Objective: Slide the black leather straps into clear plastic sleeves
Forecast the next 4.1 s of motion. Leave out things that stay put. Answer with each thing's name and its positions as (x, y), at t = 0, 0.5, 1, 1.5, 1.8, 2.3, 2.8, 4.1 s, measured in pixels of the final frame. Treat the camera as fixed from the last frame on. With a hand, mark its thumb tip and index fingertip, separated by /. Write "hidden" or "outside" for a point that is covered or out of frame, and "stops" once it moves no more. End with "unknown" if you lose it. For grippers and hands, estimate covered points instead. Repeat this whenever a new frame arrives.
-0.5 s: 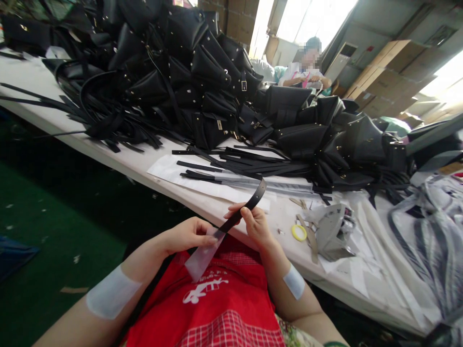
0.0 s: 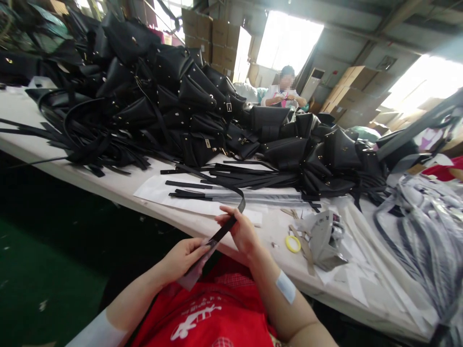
black leather strap: (241, 204) (252, 202) (252, 199) (247, 193) (226, 204) (236, 216) (241, 178) (232, 190)
clear plastic sleeve: (193, 273) (174, 287) (208, 258) (207, 253) (201, 247) (229, 221) (248, 179) (242, 192)
left hand: (215, 246)/(207, 259) (212, 239)/(209, 257) (222, 226)/(221, 246) (226, 215)/(225, 234) (222, 202)/(220, 226) (224, 247)/(220, 242) (191, 178)/(194, 173) (246, 216)/(245, 221)
right hand: (236, 208)/(222, 207) (250, 194)/(237, 192) (250, 187)/(231, 190) (260, 168)/(235, 175) (232, 185)/(213, 191) (270, 169)/(261, 186) (327, 168)/(317, 171) (259, 236)/(256, 238)

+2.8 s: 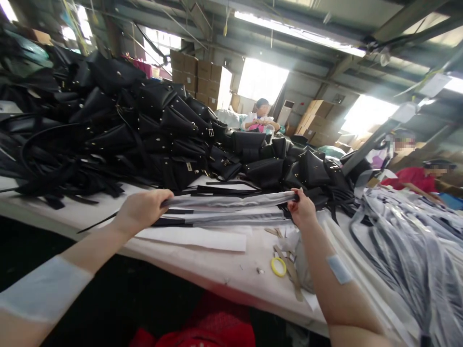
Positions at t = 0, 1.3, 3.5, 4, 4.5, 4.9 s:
black leather strap: (221, 201) (213, 214) hidden hidden hidden hidden
clear plastic sleeve: (228, 201) (224, 215) hidden hidden hidden hidden
black leather strap: hidden hidden hidden (195, 235) (217, 236) (234, 235)
clear plastic sleeve: hidden (174, 233) (94, 265) (179, 297) (140, 340) outside
left hand: (167, 205)/(171, 200) (228, 242)/(228, 247) (111, 187)/(106, 191) (181, 299)/(174, 313) (145, 345)/outside outside
right hand: (298, 187)/(291, 190) (241, 263)/(239, 265) unknown

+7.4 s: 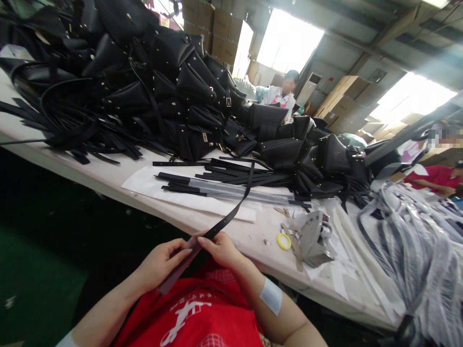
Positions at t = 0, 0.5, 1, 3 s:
black leather strap: (235, 210) (241, 201) (237, 192) (233, 190)
clear plastic sleeve: (177, 271) (183, 263) (202, 245) (236, 190)
left hand: (193, 251)/(188, 260) (200, 234)/(200, 246) (211, 211)/(213, 222) (174, 222)/(175, 222)
right hand: (205, 232)/(195, 235) (236, 196)/(225, 193) (246, 171)/(229, 174) (282, 187)/(286, 185)

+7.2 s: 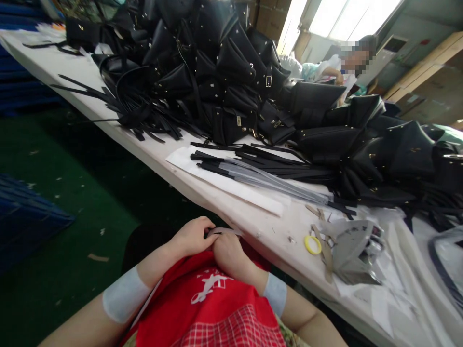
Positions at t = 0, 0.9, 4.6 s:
clear plastic sleeve: (223, 231) (204, 236) (175, 234)
left hand: (218, 236)/(218, 233) (207, 220)/(203, 225) (179, 229)/(170, 239)
right hand: (214, 245)/(213, 249) (203, 239)/(207, 221) (260, 148)/(258, 151)

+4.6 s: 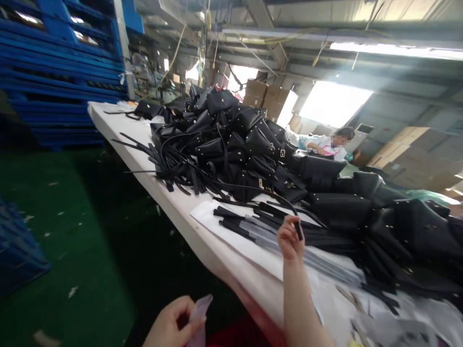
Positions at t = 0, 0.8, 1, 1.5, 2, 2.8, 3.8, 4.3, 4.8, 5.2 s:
clear plastic sleeve: (198, 323) outside outside outside outside outside outside hidden (296, 251) (290, 249)
black leather strap: (250, 188) (323, 281) (320, 281) (313, 272) (311, 265) (287, 275) (307, 298) outside (276, 239) (285, 245)
left hand: (205, 315)/(192, 330) (237, 333)/(225, 338) (240, 340)/(226, 342) (243, 329)/(240, 338) (248, 305)/(244, 325) (248, 303)/(245, 317) (265, 278)/(260, 298) (285, 278)/(279, 283) (194, 191)/(188, 190) (234, 212)/(232, 212)
right hand: (294, 218)/(291, 221) (275, 297)/(270, 293) (269, 305)/(264, 298) (267, 289)/(254, 288) (282, 261)/(268, 251) (258, 285)/(248, 266) (285, 253)/(264, 247) (282, 258)/(256, 246) (353, 298)/(353, 291) (331, 268)/(325, 252)

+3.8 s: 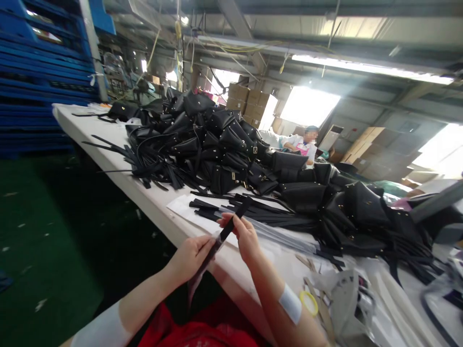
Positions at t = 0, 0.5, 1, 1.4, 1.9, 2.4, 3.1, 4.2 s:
clear plastic sleeve: (198, 277) (187, 287) (220, 200) (242, 218) (250, 219) (250, 219) (250, 219) hidden
black leather strap: (227, 229) (211, 245) (213, 199) (241, 218) (251, 221) (251, 221) (251, 221) hidden
clear plastic sleeve: hidden hidden hidden hidden (216, 226) (215, 226) (184, 280) hidden
left hand: (218, 238)/(215, 254) (227, 231)/(226, 238) (162, 179)/(158, 179) (204, 200)/(203, 200) (245, 257)/(251, 252) (263, 257)/(264, 262) (174, 249)/(164, 258) unknown
right hand: (232, 217)/(221, 218) (225, 218)/(212, 216) (285, 247)/(287, 243) (285, 238)/(282, 227) (272, 247)/(269, 248) (290, 260)/(287, 261) (184, 288)/(189, 299) (158, 182)/(161, 182)

